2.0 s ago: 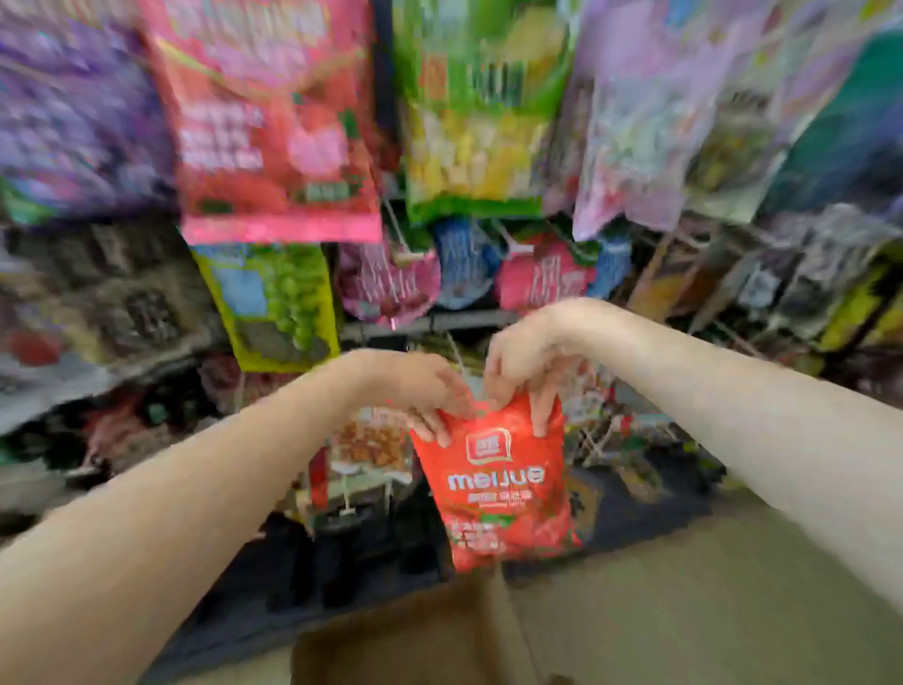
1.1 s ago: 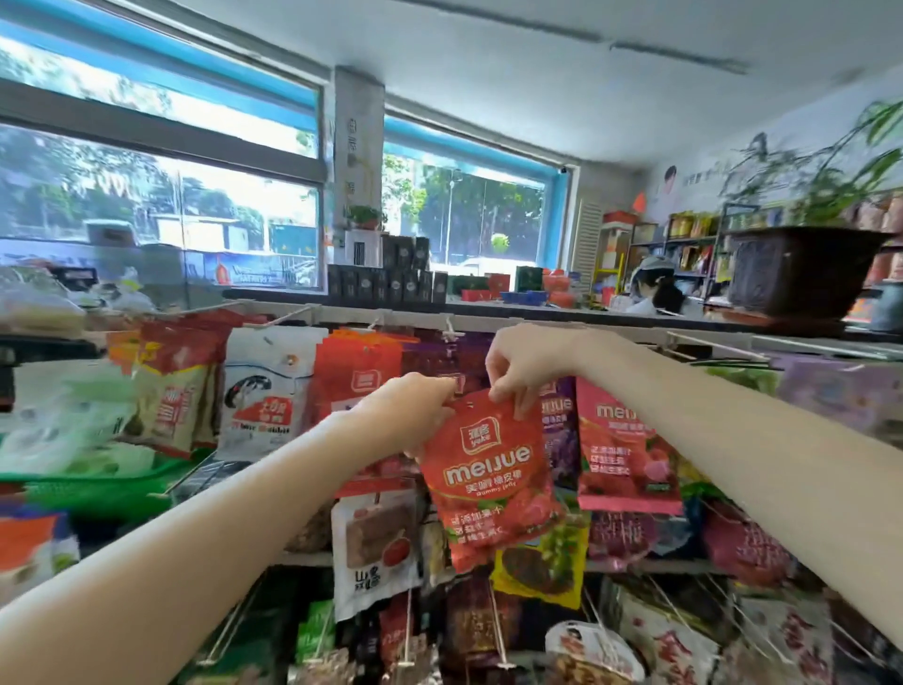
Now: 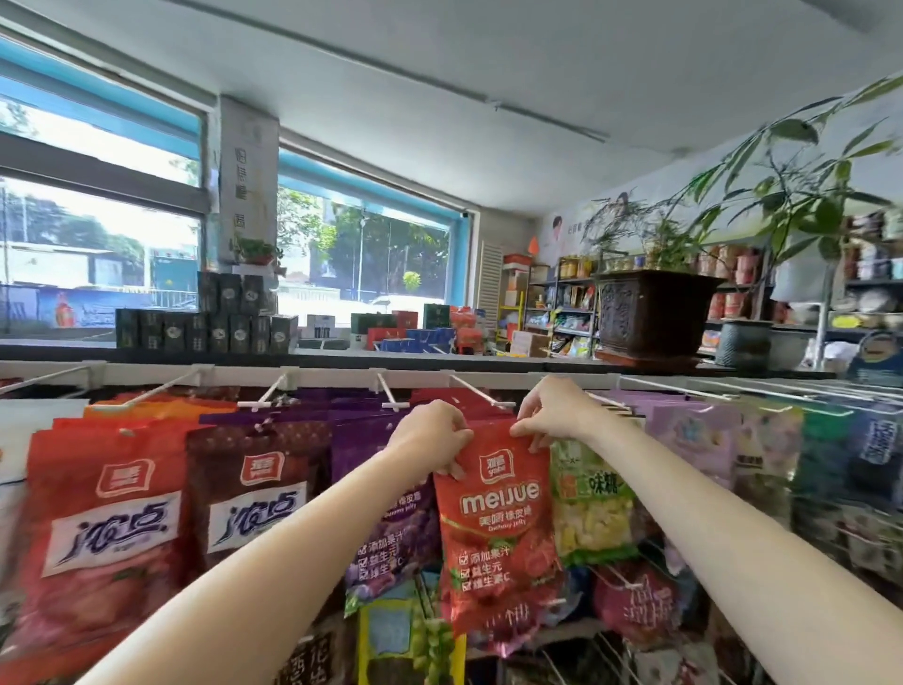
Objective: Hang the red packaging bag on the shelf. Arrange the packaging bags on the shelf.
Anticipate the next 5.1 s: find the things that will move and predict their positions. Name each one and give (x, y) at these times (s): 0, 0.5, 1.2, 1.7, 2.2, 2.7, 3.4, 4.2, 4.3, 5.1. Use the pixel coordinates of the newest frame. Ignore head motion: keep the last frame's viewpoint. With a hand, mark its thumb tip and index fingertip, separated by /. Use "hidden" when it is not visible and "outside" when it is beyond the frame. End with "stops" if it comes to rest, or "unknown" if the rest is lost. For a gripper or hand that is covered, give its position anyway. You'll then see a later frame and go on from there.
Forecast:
red Meijue gummy bag: (498, 523) (492, 518) (488, 516) (459, 500) stops
red strawberry candy bag: (106, 544) (106, 544) (106, 544) (104, 539) (118, 537) (107, 541) (112, 536) (102, 536) (102, 532) (97, 528)
left hand: (471, 430)/(469, 444) (466, 423)/(465, 433) (411, 462)/(427, 445) (6, 486)/(45, 446) (44, 467)/(68, 409) (53, 464)/(76, 422) (117, 432)/(122, 414) (99, 427)/(112, 425) (90, 431)/(110, 424) (90, 429)/(82, 438)
right hand: (509, 433)/(515, 434) (503, 426)/(508, 430) (452, 415)/(443, 402) (132, 462)/(122, 414) (146, 444)/(174, 441) (127, 456)/(155, 467) (111, 456)/(170, 419) (194, 384)/(171, 396) (194, 408)/(192, 424) (198, 399)/(198, 413)

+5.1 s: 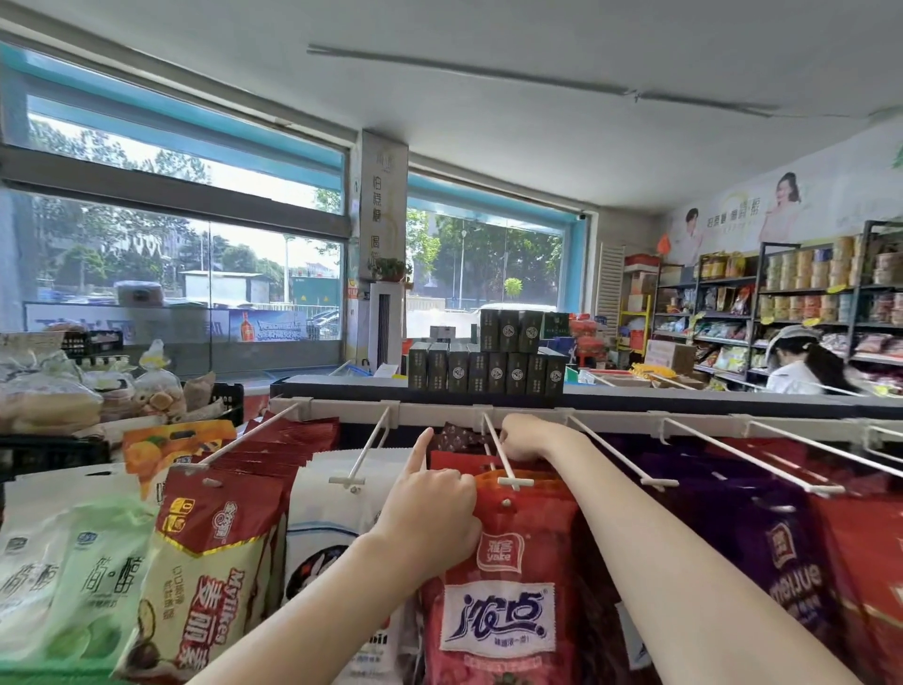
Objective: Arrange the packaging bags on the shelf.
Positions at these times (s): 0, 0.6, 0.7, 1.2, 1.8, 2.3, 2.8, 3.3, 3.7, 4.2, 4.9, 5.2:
White Rabbit candy bag: (339, 558) (339, 558) (339, 558) (339, 558) (339, 558) (339, 558) (352, 569) (369, 577) (357, 571) (350, 579) (346, 566) (358, 577)
left hand: (467, 494)/(457, 502) (460, 541)/(452, 511) (471, 537)/(458, 499) outside/(421, 571) outside/(429, 581) outside/(430, 613) (319, 568)/(311, 488) (336, 483)/(336, 464) (325, 474)/(331, 477) (313, 500)/(324, 460) outside/(315, 652) (309, 671)/(317, 582)
right hand: (506, 449)/(509, 464) (544, 460)/(510, 443) (538, 482)/(513, 456) (511, 674)/(561, 568) outside/(563, 579) outside/(566, 595) (385, 536)/(385, 457) (401, 448)/(389, 442) (397, 463)/(392, 485) (395, 456)/(376, 449) (392, 620)/(376, 549) (432, 683)/(413, 637)

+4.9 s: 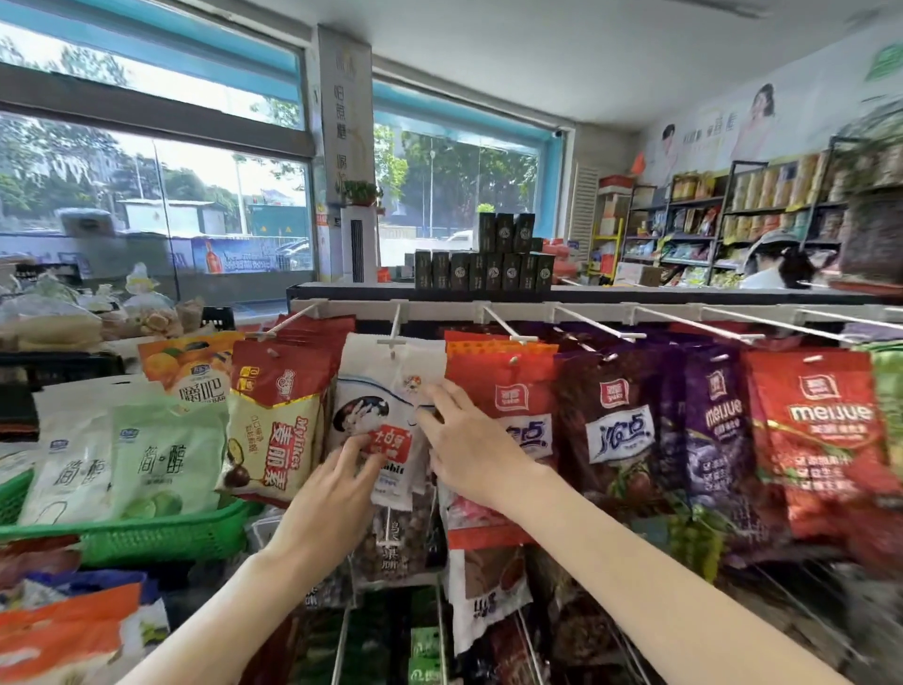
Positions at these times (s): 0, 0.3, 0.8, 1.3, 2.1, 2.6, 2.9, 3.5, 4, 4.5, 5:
dark maroon candy bag: (615, 435) (615, 435) (615, 435) (615, 435) (615, 435) (605, 430) (609, 433) (606, 437) (598, 442) (604, 439) (588, 436)
left hand: (345, 542)/(371, 475) (369, 485)/(369, 425) (350, 428)/(363, 406) (341, 448)/(343, 440) (480, 510)/(453, 488) (462, 502)/(444, 459) (571, 467)/(563, 415) (571, 435)/(556, 414) (550, 378)/(533, 336) (567, 363)/(564, 361) (583, 365)/(563, 346)
right hand: (433, 441)/(414, 397) (467, 476)/(447, 455) (422, 484)/(415, 406) (435, 501)/(422, 414) (590, 532)/(580, 534) (627, 484)/(653, 436) (657, 445)/(653, 432) (642, 366)/(630, 366) (644, 376)/(643, 381) (628, 368)/(622, 374) (596, 367)/(600, 350)

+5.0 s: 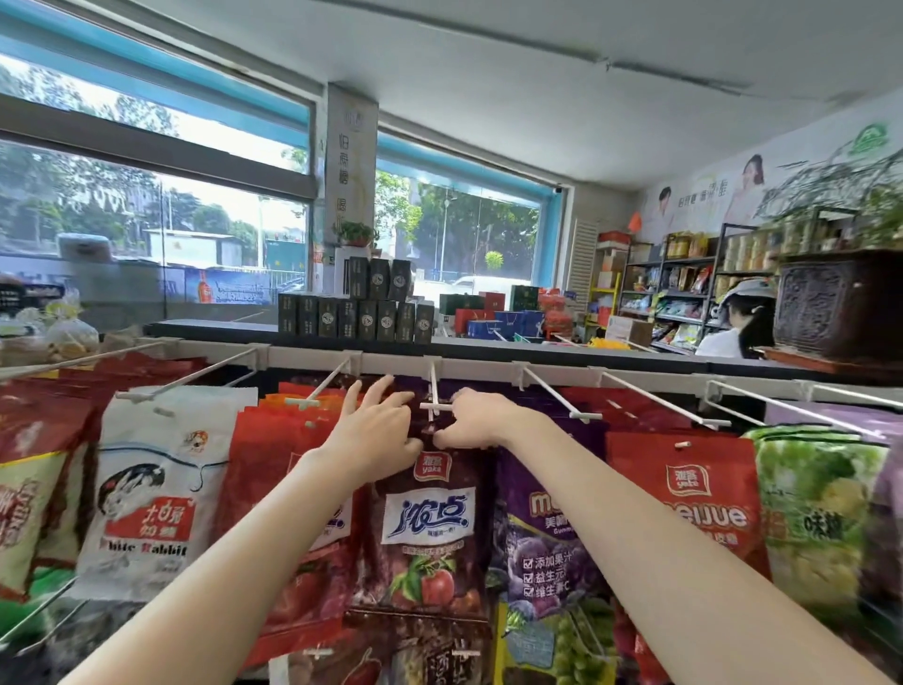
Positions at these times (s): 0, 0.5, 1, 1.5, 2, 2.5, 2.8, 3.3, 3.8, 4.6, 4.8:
left hand: (417, 434)/(410, 409) (419, 432)/(400, 427) (421, 399)/(419, 409) (409, 411)/(410, 410) (384, 416)/(379, 444) (377, 492)/(392, 443) (397, 425)/(406, 410) (420, 446)/(418, 399) (348, 459)/(369, 409) (347, 432)/(358, 422) (338, 442)/(355, 422)
right hand: (432, 437)/(455, 416) (449, 423)/(475, 439) (456, 388)/(460, 397) (463, 396)/(460, 401) (468, 410)/(451, 400) (443, 457)/(446, 408) (460, 436)/(459, 426) (447, 449)/(459, 437) (429, 482)/(446, 402) (391, 569)/(391, 456) (399, 550)/(398, 457)

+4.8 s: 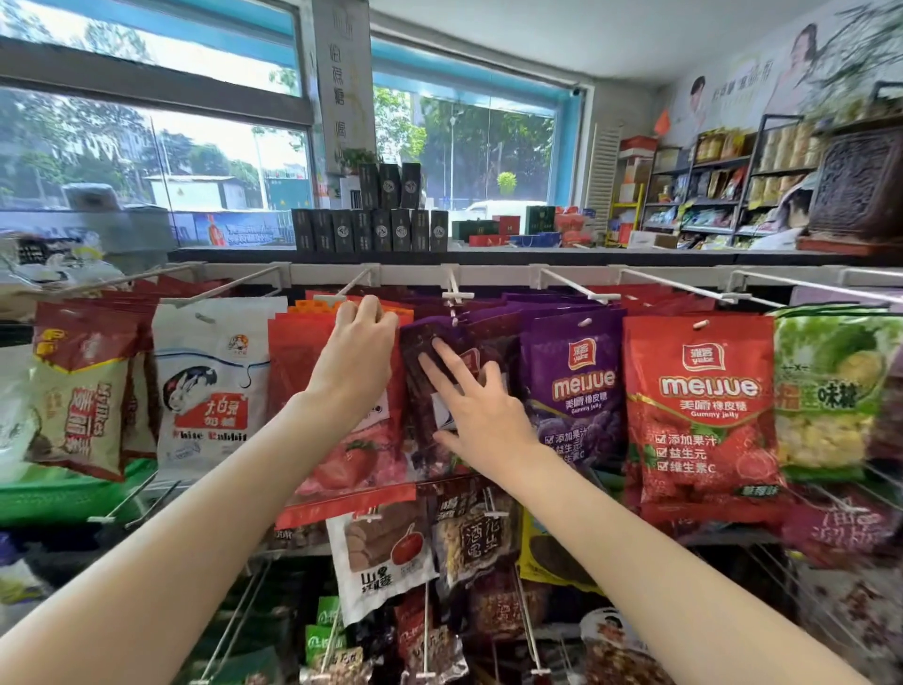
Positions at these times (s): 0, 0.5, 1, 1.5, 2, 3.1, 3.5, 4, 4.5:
left hand: (367, 336)/(381, 319) (551, 377)/(547, 316) (533, 354)/(543, 298) (524, 346)/(531, 296) (557, 320)/(554, 307) (572, 329)/(542, 305) (575, 334)/(541, 300) (593, 322)/(534, 289) (539, 347)/(518, 310)
right hand: (431, 431)/(424, 350) (611, 409)/(604, 376) (592, 337)/(586, 303) (611, 329)/(605, 323) (583, 306)/(571, 309) (605, 299)/(588, 315) (602, 300)/(592, 314) (563, 292)/(558, 296) (612, 254)/(593, 242)

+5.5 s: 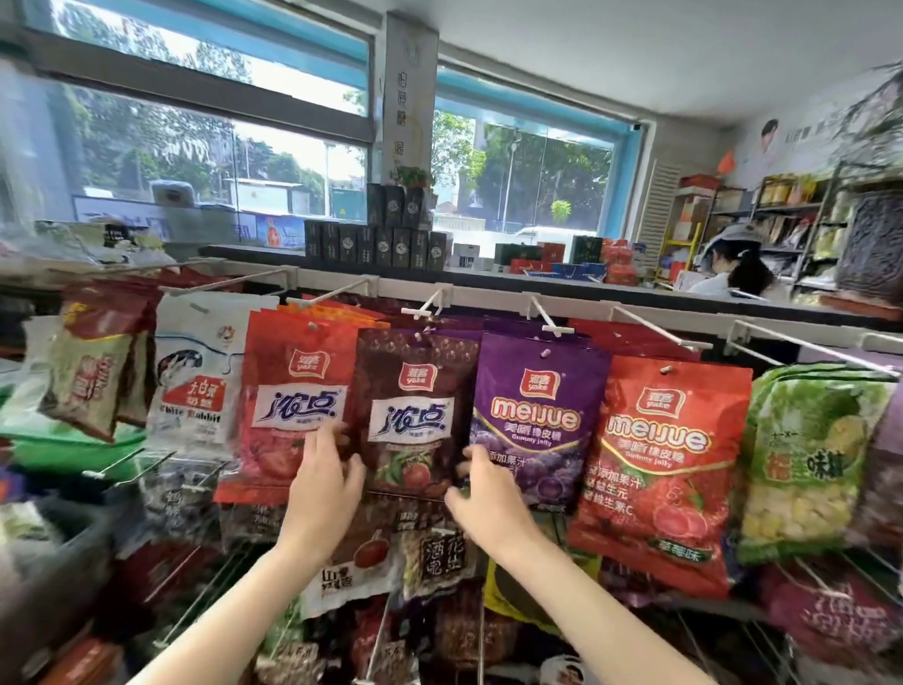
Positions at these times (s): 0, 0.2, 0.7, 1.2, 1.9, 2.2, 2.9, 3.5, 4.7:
left hand: (357, 454)/(349, 426) (361, 453)/(353, 429) (390, 475)/(364, 448) (362, 477)/(366, 490) (363, 476)/(371, 481) (353, 487)/(368, 485) (395, 465)/(411, 437) (626, 454)/(639, 406) (604, 360)/(598, 352)
right hand: (448, 483)/(457, 452) (431, 488)/(448, 448) (451, 492)/(461, 469) (452, 496)/(459, 467) (432, 469)/(453, 436) (433, 472)/(450, 441) (451, 452)/(449, 452) (687, 460)/(704, 416) (700, 370)/(686, 375)

